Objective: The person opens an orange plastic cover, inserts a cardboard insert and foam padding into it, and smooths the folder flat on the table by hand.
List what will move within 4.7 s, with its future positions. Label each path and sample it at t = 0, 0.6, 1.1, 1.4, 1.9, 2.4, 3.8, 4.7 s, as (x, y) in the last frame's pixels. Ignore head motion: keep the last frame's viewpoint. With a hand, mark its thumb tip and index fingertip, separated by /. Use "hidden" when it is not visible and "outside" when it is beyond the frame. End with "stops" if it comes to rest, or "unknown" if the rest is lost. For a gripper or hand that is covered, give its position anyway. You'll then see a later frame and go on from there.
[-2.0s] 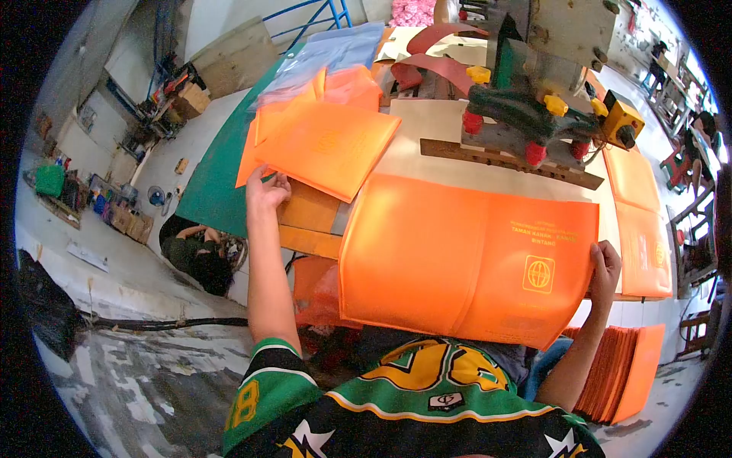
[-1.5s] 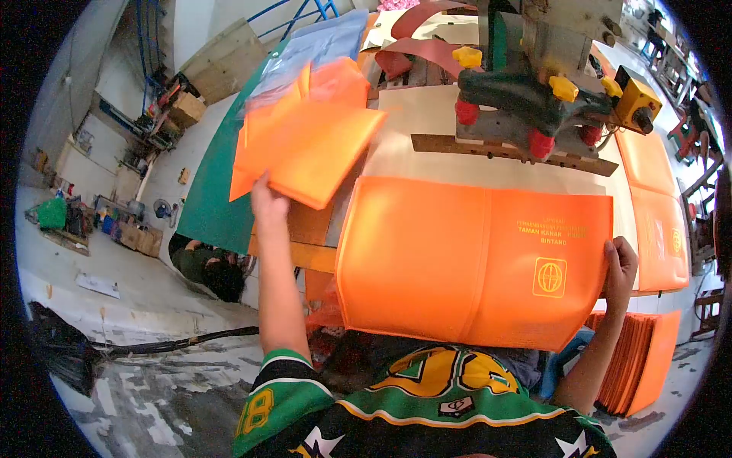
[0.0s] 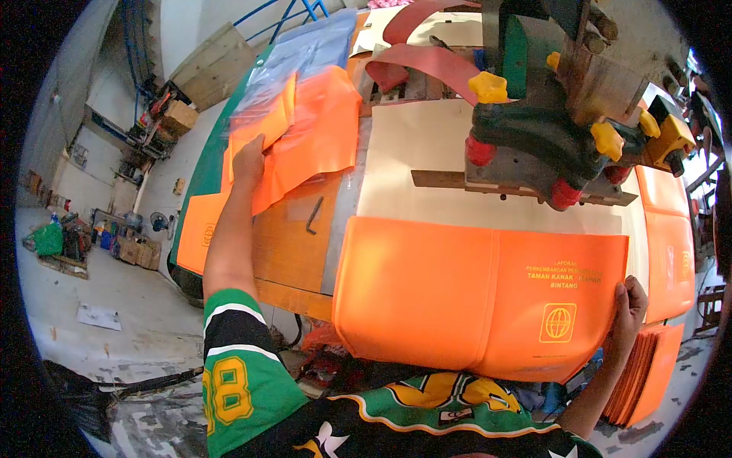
open orange cover with gold print: (486, 298) (487, 302) (486, 301) (487, 305) (487, 314) (496, 350) (540, 386) (520, 436)
orange cover with loose clear film: (265, 124) (264, 126) (268, 116) (246, 113) (209, 125) (341, 227) (361, 273) (297, 279)
left hand: (264, 148)/(262, 134) (256, 160)/(256, 136) (253, 139)/(252, 131) (201, 126)/(198, 120) (139, 214)/(145, 201) (262, 304)/(270, 287) (267, 320)/(271, 304) (232, 342)/(237, 318)
right hand: (620, 284)/(621, 301) (621, 282)/(620, 301) (619, 282)/(620, 302) (620, 283)/(620, 300) (618, 283)/(623, 264) (609, 330)/(615, 308) (566, 394)/(566, 392) (574, 445)/(575, 438)

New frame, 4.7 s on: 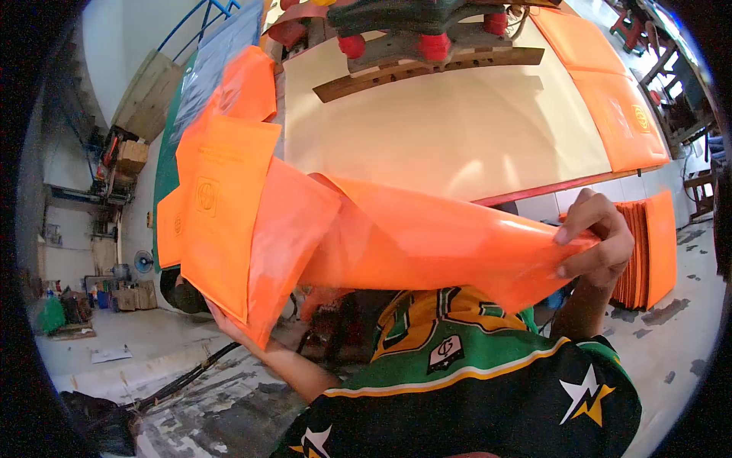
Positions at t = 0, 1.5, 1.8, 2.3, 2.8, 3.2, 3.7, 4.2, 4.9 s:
open orange cover with gold print: (446, 243) (453, 191) stops
orange cover with loose clear film: (252, 223) (226, 197) (300, 183) (314, 179) (315, 196) (295, 232) (283, 213) (306, 216) (320, 207)
left hand: (209, 300)/(211, 278) (222, 288)/(212, 274) (231, 278)/(233, 254) (255, 272)/(218, 262) (250, 264)/(236, 248) (206, 292)/(211, 274) (226, 290)/(239, 271) (232, 285)/(237, 273) (259, 154)/(246, 135)
right hand: (566, 284)/(566, 278) (552, 147)/(556, 125) (399, 255)/(383, 213) (405, 197)/(412, 212) (399, 213)/(407, 216) (390, 208)/(401, 210) (420, 156)/(418, 132) (434, 160)/(426, 129) (456, 152)/(445, 132)

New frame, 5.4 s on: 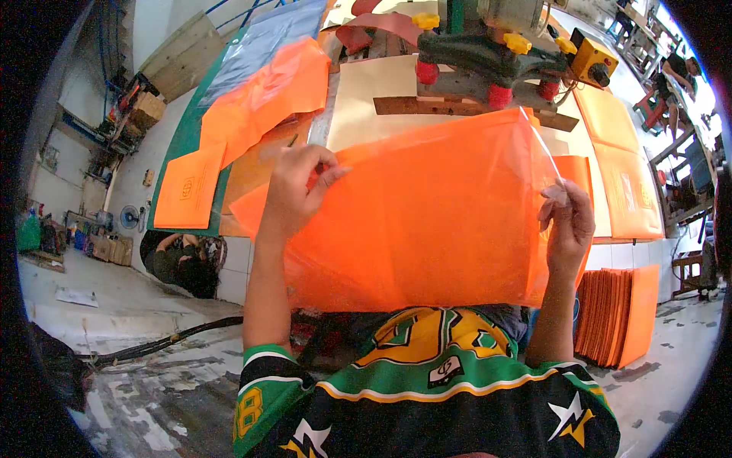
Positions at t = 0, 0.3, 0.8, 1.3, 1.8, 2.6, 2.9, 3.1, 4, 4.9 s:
orange cover with loose clear film: (412, 218) (418, 227) (428, 236) (436, 231) (439, 231) (426, 258) (430, 258) (428, 262) (462, 283) (446, 254)
cardboard insert with white foam backing: hidden hidden (385, 204) (392, 203) (386, 210) (399, 231) (413, 227) (417, 219) (435, 230) (405, 237)
left hand: (343, 169)/(329, 165) (337, 200)/(327, 188) (408, 278)/(405, 271) (437, 272)/(434, 265) (426, 283)/(424, 277) (419, 212)/(416, 184) (416, 204)/(401, 190) (405, 198)/(391, 193) (394, 204)/(389, 194) (369, 240)/(358, 235)
right hand: (562, 200)/(559, 181) (572, 205)/(569, 188) (572, 211)/(568, 195) (551, 226)/(588, 185) (490, 244)/(513, 207) (432, 216)/(449, 229) (448, 216)/(461, 233) (478, 240)/(499, 259) (558, 244)/(571, 216) (538, 191)/(546, 195)

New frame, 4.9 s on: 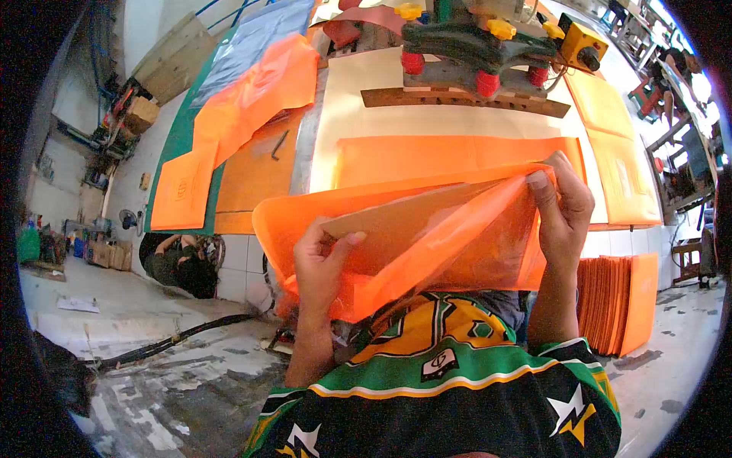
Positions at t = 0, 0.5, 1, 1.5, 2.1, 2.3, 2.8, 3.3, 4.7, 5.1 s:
orange cover with loose clear film: (435, 243) (435, 242) (408, 255) (419, 221) (475, 167) (455, 197) (386, 211) (342, 229) (268, 257) (292, 287)
cardboard insert with white foam backing: (395, 227) (350, 211) (232, 222) (175, 357) (256, 319) (258, 313) (265, 310) (262, 315) (306, 300) (297, 258)
left hand: (358, 232)/(348, 226) (261, 240)/(258, 228) (153, 277)/(154, 264) (138, 326)/(136, 310) (219, 271)/(225, 255) (235, 266)/(244, 250) (250, 260)/(264, 242) (264, 265)/(283, 247) (273, 318)/(278, 307) (268, 280)/(272, 272)
right hand: (527, 176)/(535, 180) (543, 191)/(553, 200) (502, 237)/(511, 194) (558, 179)/(552, 178) (616, 126)/(613, 123) (591, 134)/(603, 116) (391, 87)/(384, 63) (398, 198)/(387, 159) (357, 318)/(344, 308) (381, 319)/(372, 310)

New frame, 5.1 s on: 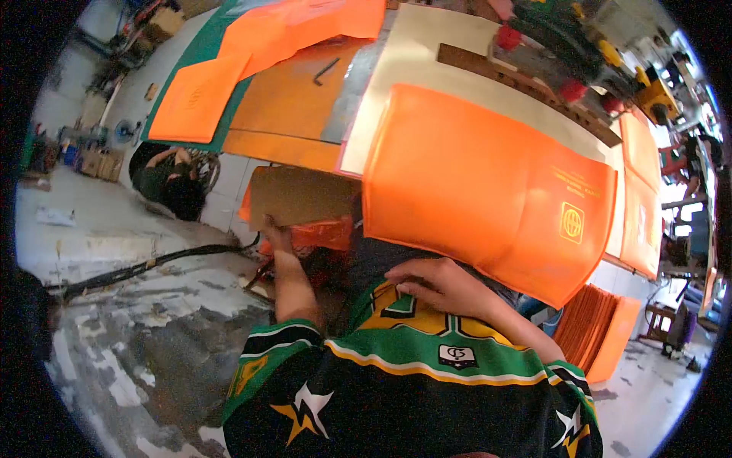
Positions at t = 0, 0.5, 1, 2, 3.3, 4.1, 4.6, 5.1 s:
open orange cover with gold print: (492, 192) (492, 192) (492, 192) (492, 192) (492, 192) (492, 192) (492, 192) (441, 174)
orange cover with loose clear film: (315, 234) (413, 218) (413, 218) hidden hidden hidden hidden hidden
cardboard insert with white foam backing: (300, 197) (270, 210) (251, 232) (648, 215) (577, 131) (426, 209) (577, 16) (680, 124)
left hand: (264, 214)/(269, 207) (236, 230)/(237, 228) (177, 202)/(175, 187) (492, 169)/(490, 136) (480, 167)/(474, 141) (298, 116)/(314, 105) (349, 98)/(340, 82) (483, 124)/(471, 102)
right hand: (403, 290)/(393, 277) (438, 287)/(426, 274) (452, 281)/(448, 237) (668, 282)/(671, 260) (647, 190)/(635, 160) (552, 133)/(480, 152) (639, 133)/(615, 93) (699, 188)/(701, 170)

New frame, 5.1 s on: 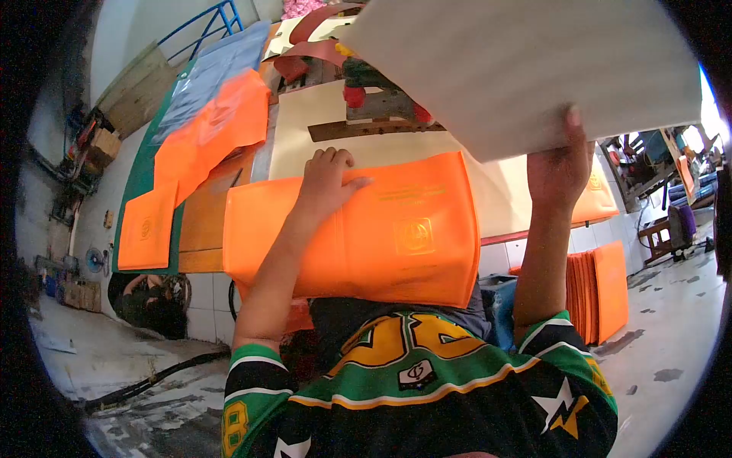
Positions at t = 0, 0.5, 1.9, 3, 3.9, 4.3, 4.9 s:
open orange cover with gold print: (355, 235) (355, 240) (362, 271) (366, 279) (354, 281) stops
cardboard insert with white foam backing: (526, 69) (458, 69) (375, 122) (373, 133) (434, 119) (441, 114) (522, 110)
left hand: (364, 179)/(348, 165) (346, 196)/(343, 190) (343, 251)/(354, 250) (357, 255)/(347, 252) (378, 237)/(352, 210) (369, 234)/(350, 216) (365, 230)/(352, 217)
right hand: (578, 112)/(577, 92) (525, 101)/(517, 75) (515, 134)/(491, 94) (516, 161)/(495, 113) (534, 149)/(532, 119) (540, 156)/(543, 127) (580, 170)/(585, 147)

